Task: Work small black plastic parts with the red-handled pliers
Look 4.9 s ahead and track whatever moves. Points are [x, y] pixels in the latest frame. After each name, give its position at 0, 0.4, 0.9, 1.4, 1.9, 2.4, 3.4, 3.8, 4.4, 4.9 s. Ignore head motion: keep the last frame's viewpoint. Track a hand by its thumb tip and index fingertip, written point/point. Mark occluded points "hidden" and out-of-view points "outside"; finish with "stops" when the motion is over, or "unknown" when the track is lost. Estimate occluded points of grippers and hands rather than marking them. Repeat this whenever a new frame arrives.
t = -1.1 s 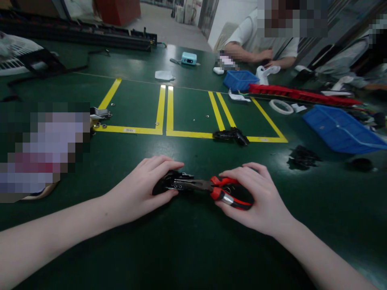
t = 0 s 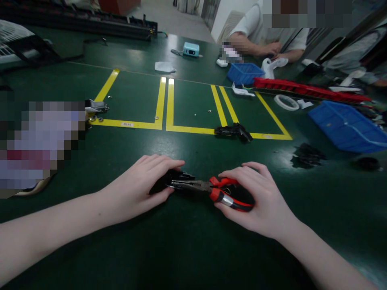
red-handled needle-nose pliers: [215, 189] [215, 189] [216, 189] [216, 188] [214, 188] [212, 189] [217, 170] stops
black plastic part with metal pins: [174, 180] [175, 181] [176, 181] [176, 181] [173, 182] [171, 183] [171, 182] [173, 183] [173, 184] [181, 176]
left hand: [169, 184]/[185, 165] [168, 184]/[186, 173] [168, 185]/[185, 174] [168, 184]/[185, 174] [166, 186]/[183, 169] [164, 188]/[183, 168] [168, 188]/[184, 169] [171, 192]/[184, 171] [171, 187]/[186, 173] [166, 179]/[188, 175]
right hand: [218, 200]/[220, 179] [218, 199]/[219, 180] [219, 199]/[221, 179] [219, 198]/[221, 178] [218, 200]/[221, 179] [215, 201]/[218, 180] [220, 183]/[223, 155] [193, 194]/[181, 184] [182, 189]/[178, 182] [191, 181]/[186, 176]

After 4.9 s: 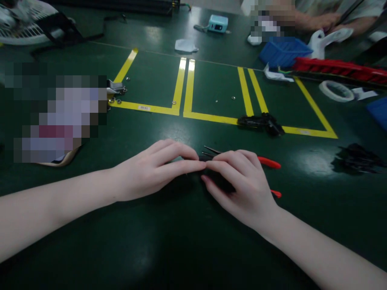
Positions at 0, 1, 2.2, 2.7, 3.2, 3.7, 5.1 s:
black plastic part with metal pins: [198, 167] [192, 169] [192, 181] [189, 181] [189, 179] [188, 179] [188, 184]
left hand: [182, 168]/[207, 166] [177, 168]/[191, 167] [190, 194]/[205, 175] [193, 197]/[204, 175] [192, 196]/[203, 172] [195, 198]/[204, 172] [195, 196]/[204, 176]
right hand: [209, 174]/[204, 168] [206, 179]/[200, 174] [210, 185]/[203, 185] [206, 190]/[199, 190] [204, 197]/[201, 202] [206, 188]/[204, 194] [197, 199]/[200, 207]

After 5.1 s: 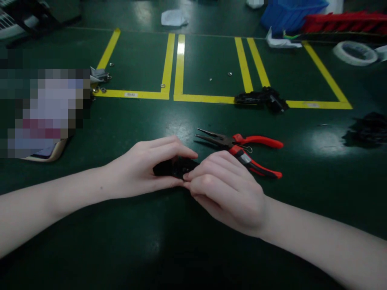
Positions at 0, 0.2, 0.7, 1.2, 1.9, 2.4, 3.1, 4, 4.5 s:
red-handled needle-nose pliers: [237, 145] [237, 145] [237, 145] [237, 145] [237, 145] [237, 145] [238, 150] [321, 125] [289, 158]
black plastic part with metal pins: [179, 168] [179, 168] [179, 169] [181, 174] [180, 174] [179, 174] [186, 170] [187, 171] [186, 164]
left hand: [188, 180]/[196, 160] [187, 182]/[197, 160] [188, 181]/[197, 160] [185, 187]/[191, 166] [186, 186]/[189, 166] [185, 184]/[187, 166] [184, 181]/[187, 161] [184, 176]/[190, 157] [183, 177]/[188, 153]
right hand: [188, 183]/[191, 191] [191, 177]/[194, 184] [187, 183]/[190, 192] [202, 170]/[194, 172] [200, 176]/[197, 185] [194, 183]/[191, 192] [219, 157]/[221, 136] [290, 133]/[300, 113] [266, 156]/[268, 153]

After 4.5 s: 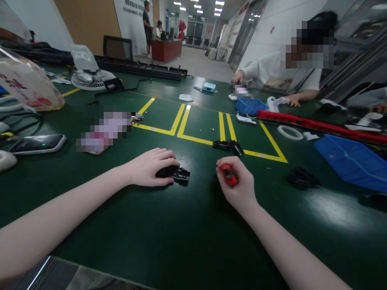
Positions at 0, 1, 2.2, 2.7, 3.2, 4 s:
red-handled needle-nose pliers: [228, 172] [209, 182] [206, 181] [204, 181] [203, 182] [206, 175]
black plastic part with metal pins: [177, 173] [177, 182] [176, 181] [175, 182] [174, 181] [168, 173]
left hand: [173, 181]/[179, 167] [172, 188]/[177, 176] [177, 189]/[173, 177] [177, 189]/[170, 178] [173, 190]/[169, 178] [166, 179]/[166, 167]
right hand: [220, 172]/[219, 169] [195, 188]/[206, 178] [202, 172]/[204, 177] [202, 172]/[203, 178] [200, 172]/[202, 175] [206, 162]/[207, 169]

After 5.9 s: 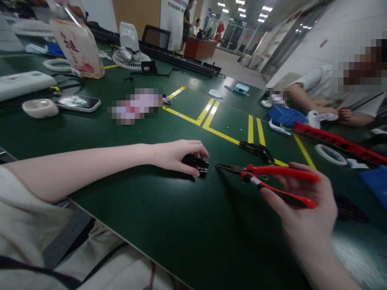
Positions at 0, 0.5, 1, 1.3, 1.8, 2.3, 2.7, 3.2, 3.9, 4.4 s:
red-handled needle-nose pliers: [248, 173] [248, 178] [237, 186] [240, 184] [244, 186] [243, 186] [246, 185] [245, 187] stops
black plastic part with metal pins: [196, 164] [193, 169] [192, 174] [193, 172] [195, 173] [195, 175] [196, 174] [198, 177] stops
left hand: [196, 174]/[208, 160] [194, 177]/[196, 165] [193, 183]/[196, 171] [194, 183]/[198, 170] [196, 182]/[201, 170] [197, 185]/[202, 173] [197, 183]/[203, 171] [198, 187]/[205, 174] stops
right hand: [259, 184]/[288, 162] [271, 187]/[282, 171] [259, 198]/[272, 178] [261, 195]/[275, 178] [269, 202]/[285, 175] [272, 197]/[283, 176] [279, 197]/[289, 177] [269, 193]/[281, 179] [259, 186]/[265, 179] [260, 186]/[266, 177]

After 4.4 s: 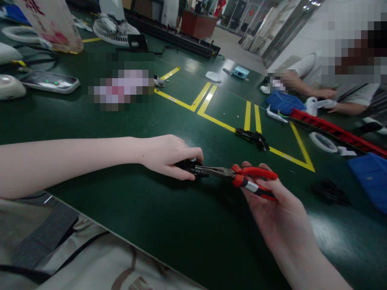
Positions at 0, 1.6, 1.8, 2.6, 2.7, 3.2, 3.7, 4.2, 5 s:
red-handled needle-nose pliers: [238, 176] [229, 184] [230, 183] [231, 179] [230, 180] [235, 176] [255, 172] [244, 175] [242, 178]
black plastic part with metal pins: [192, 168] [189, 162] [193, 157] [192, 155] [190, 155] [195, 163] [204, 162] [202, 170] [200, 171]
left hand: [192, 177]/[198, 164] [185, 166]/[200, 156] [187, 165]/[201, 155] [185, 162]/[200, 153] [185, 160]/[200, 152] [194, 169]/[194, 162] [207, 172]/[209, 162] [206, 181]/[202, 170] [202, 182]/[206, 172]
right hand: [255, 173]/[262, 165] [261, 174]/[254, 167] unknown

